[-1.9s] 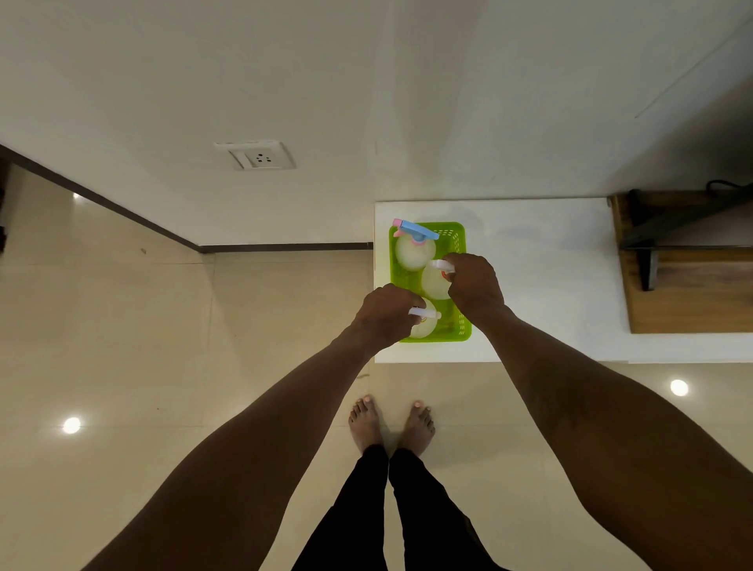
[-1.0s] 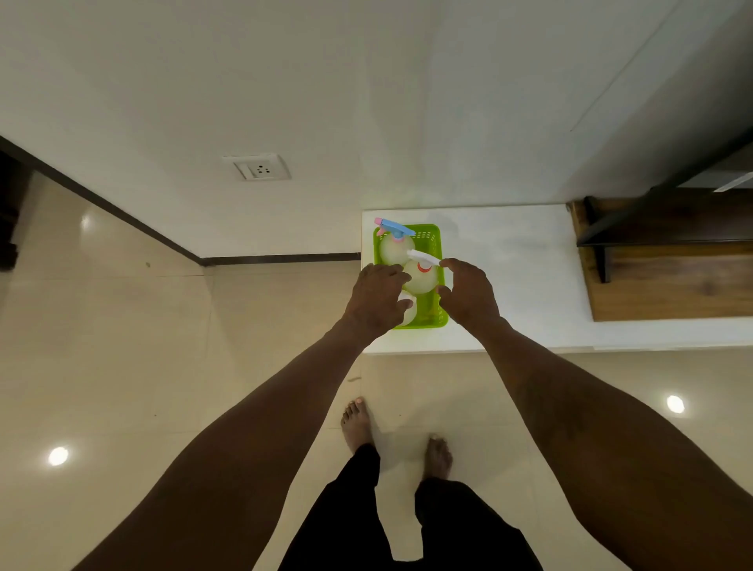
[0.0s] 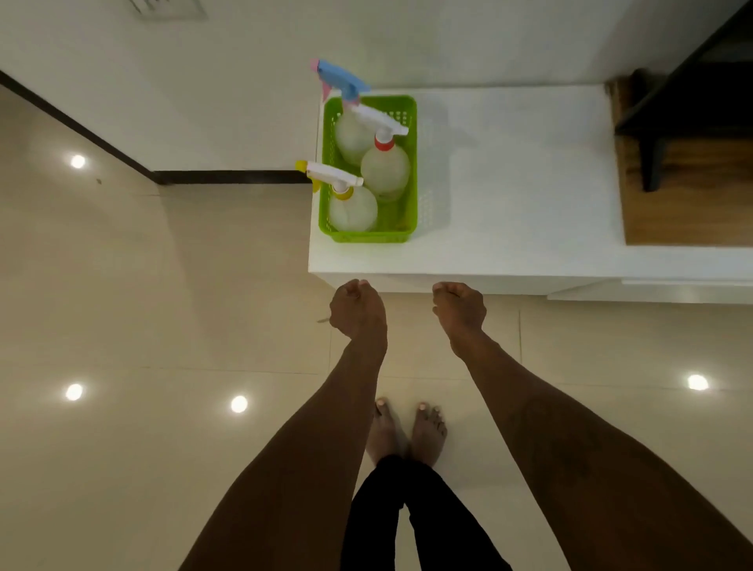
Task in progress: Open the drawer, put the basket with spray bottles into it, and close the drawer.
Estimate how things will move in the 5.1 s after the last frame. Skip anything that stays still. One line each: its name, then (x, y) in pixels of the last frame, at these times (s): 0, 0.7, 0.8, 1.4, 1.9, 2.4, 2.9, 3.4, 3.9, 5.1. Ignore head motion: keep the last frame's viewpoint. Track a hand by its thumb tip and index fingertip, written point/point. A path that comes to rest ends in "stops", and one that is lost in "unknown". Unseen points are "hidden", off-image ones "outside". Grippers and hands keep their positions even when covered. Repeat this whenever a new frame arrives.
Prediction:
white drawer: (453, 285) (453, 285) (453, 285) (443, 288) (442, 289) (443, 304) (452, 321) (458, 344) (457, 360) (457, 362)
left hand: (360, 285)/(362, 282) (357, 278)/(321, 264) (361, 277)/(321, 268) (357, 275)/(313, 265) (349, 280)/(318, 270) (343, 306)/(323, 309) (344, 333)/(346, 333) (365, 377)/(360, 373) (363, 418)/(354, 416) (349, 263)/(334, 269)
right hand: (436, 286)/(433, 288) (413, 286)/(409, 287) (410, 284)/(409, 284) (395, 281)/(398, 283) (399, 279)/(396, 291) (383, 306)/(387, 311) (376, 333)/(378, 334) (377, 381)/(377, 383) (376, 417)/(373, 413) (398, 292)/(398, 301)

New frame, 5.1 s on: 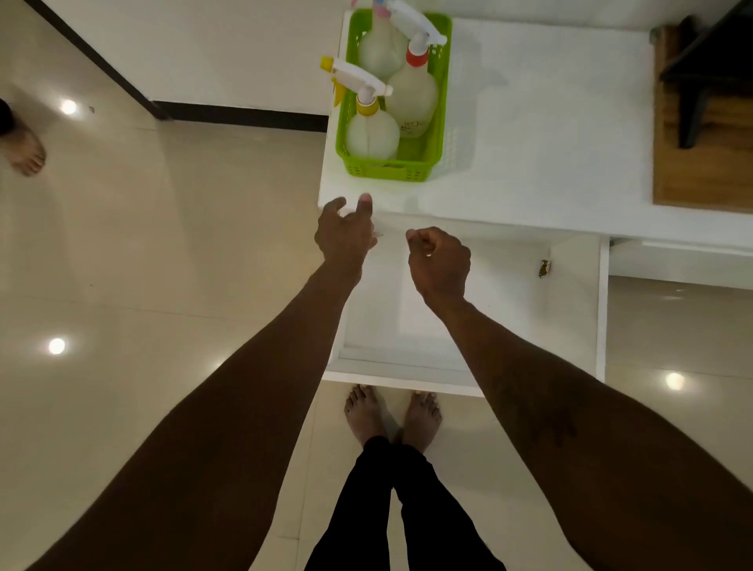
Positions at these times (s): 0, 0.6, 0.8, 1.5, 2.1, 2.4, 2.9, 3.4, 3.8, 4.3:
green plastic basket: (394, 97) (394, 97) (394, 98) (408, 190) (424, 299) (422, 312) (412, 317) (408, 319) (406, 322) (412, 270)
yellow-nozzle spray bottle: (372, 125) (372, 128) (371, 129) (350, 203) (379, 284) (384, 296) (383, 301) (381, 300) (378, 308) (383, 257)
white spray bottle with red collar: (413, 89) (412, 93) (412, 93) (414, 204) (428, 313) (423, 327) (411, 330) (408, 329) (406, 335) (412, 282)
left hand: (367, 188)/(348, 199) (394, 155)/(376, 158) (398, 154)/(385, 169) (340, 250)/(347, 244) (348, 318)/(355, 299) (367, 316)/(363, 304) (364, 313)/(357, 301) (360, 317)/(357, 307) (364, 333)/(359, 323) (407, 378)/(392, 371)
right hand: (416, 225)/(414, 236) (451, 145)/(443, 164) (449, 154)/(444, 174) (508, 176)/(515, 182) (508, 307)/(509, 303) (490, 335)/(490, 330) (465, 345)/(467, 347) (458, 344)/(462, 343) (453, 348)/(460, 344) (421, 370)/(433, 369)

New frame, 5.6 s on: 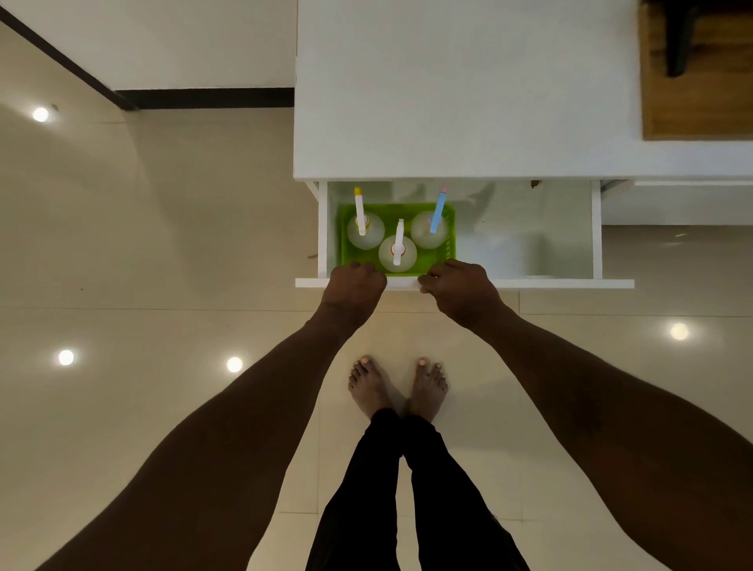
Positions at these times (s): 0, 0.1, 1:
white drawer: (464, 234) (464, 230) (467, 200)
left hand: (357, 310)/(364, 306) (357, 303)/(365, 298) (376, 194)/(387, 164)
right hand: (439, 296)/(431, 293) (443, 288)/(433, 285) (429, 199)/(432, 169)

